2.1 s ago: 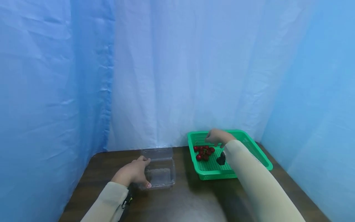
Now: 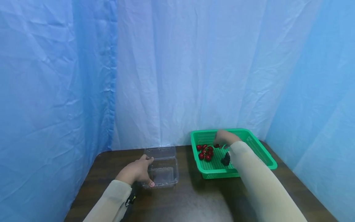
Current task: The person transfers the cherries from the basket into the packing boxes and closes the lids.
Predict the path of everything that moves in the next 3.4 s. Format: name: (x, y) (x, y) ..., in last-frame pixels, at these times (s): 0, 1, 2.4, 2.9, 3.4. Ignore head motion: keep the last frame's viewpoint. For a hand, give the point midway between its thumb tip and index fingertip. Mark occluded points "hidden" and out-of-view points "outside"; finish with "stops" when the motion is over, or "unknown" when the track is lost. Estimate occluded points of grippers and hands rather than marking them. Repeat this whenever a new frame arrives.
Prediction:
red cherry: (217, 146) (194, 139) (158, 172) (153, 176) (154, 179)
right hand: (211, 144) (192, 139) (156, 173) (150, 179) (163, 159)

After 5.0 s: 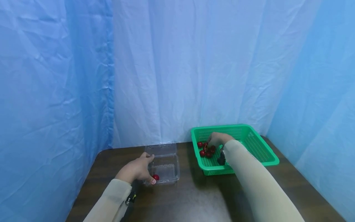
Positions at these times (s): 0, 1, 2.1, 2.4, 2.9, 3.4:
red cherry: (210, 147) (213, 141) (174, 150) (165, 161) (160, 172) hidden
right hand: (205, 144) (208, 141) (172, 152) (163, 164) (158, 174) (158, 177)

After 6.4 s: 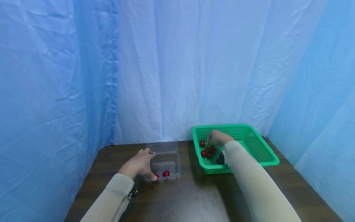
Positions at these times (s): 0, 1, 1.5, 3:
red cherry: (210, 146) (185, 139) (169, 151) (170, 175)
right hand: (205, 144) (182, 140) (166, 152) (162, 162)

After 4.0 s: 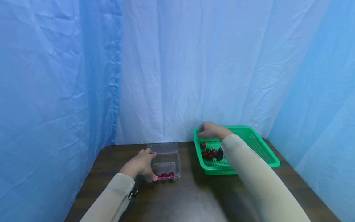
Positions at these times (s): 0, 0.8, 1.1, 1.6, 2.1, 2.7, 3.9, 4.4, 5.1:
red cherry: (202, 146) (202, 146) (202, 145) (204, 146) (205, 142) (190, 134) (156, 167) (154, 171) (153, 177)
right hand: (196, 136) (199, 143) (199, 146) (202, 147) (202, 142) (189, 136) (154, 170) (149, 174) (163, 158)

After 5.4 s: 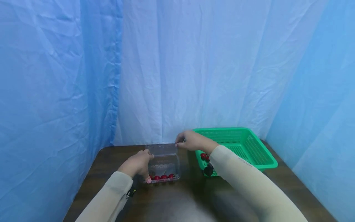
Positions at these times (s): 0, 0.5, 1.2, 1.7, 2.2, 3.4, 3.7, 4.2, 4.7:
red cherry: (214, 154) (214, 154) (214, 154) (214, 154) (214, 154) (196, 138) (178, 144) (158, 164) (152, 169)
right hand: (175, 146) (194, 133) (207, 145) (210, 153) (210, 155) (194, 139) (177, 146) (157, 165) (151, 171)

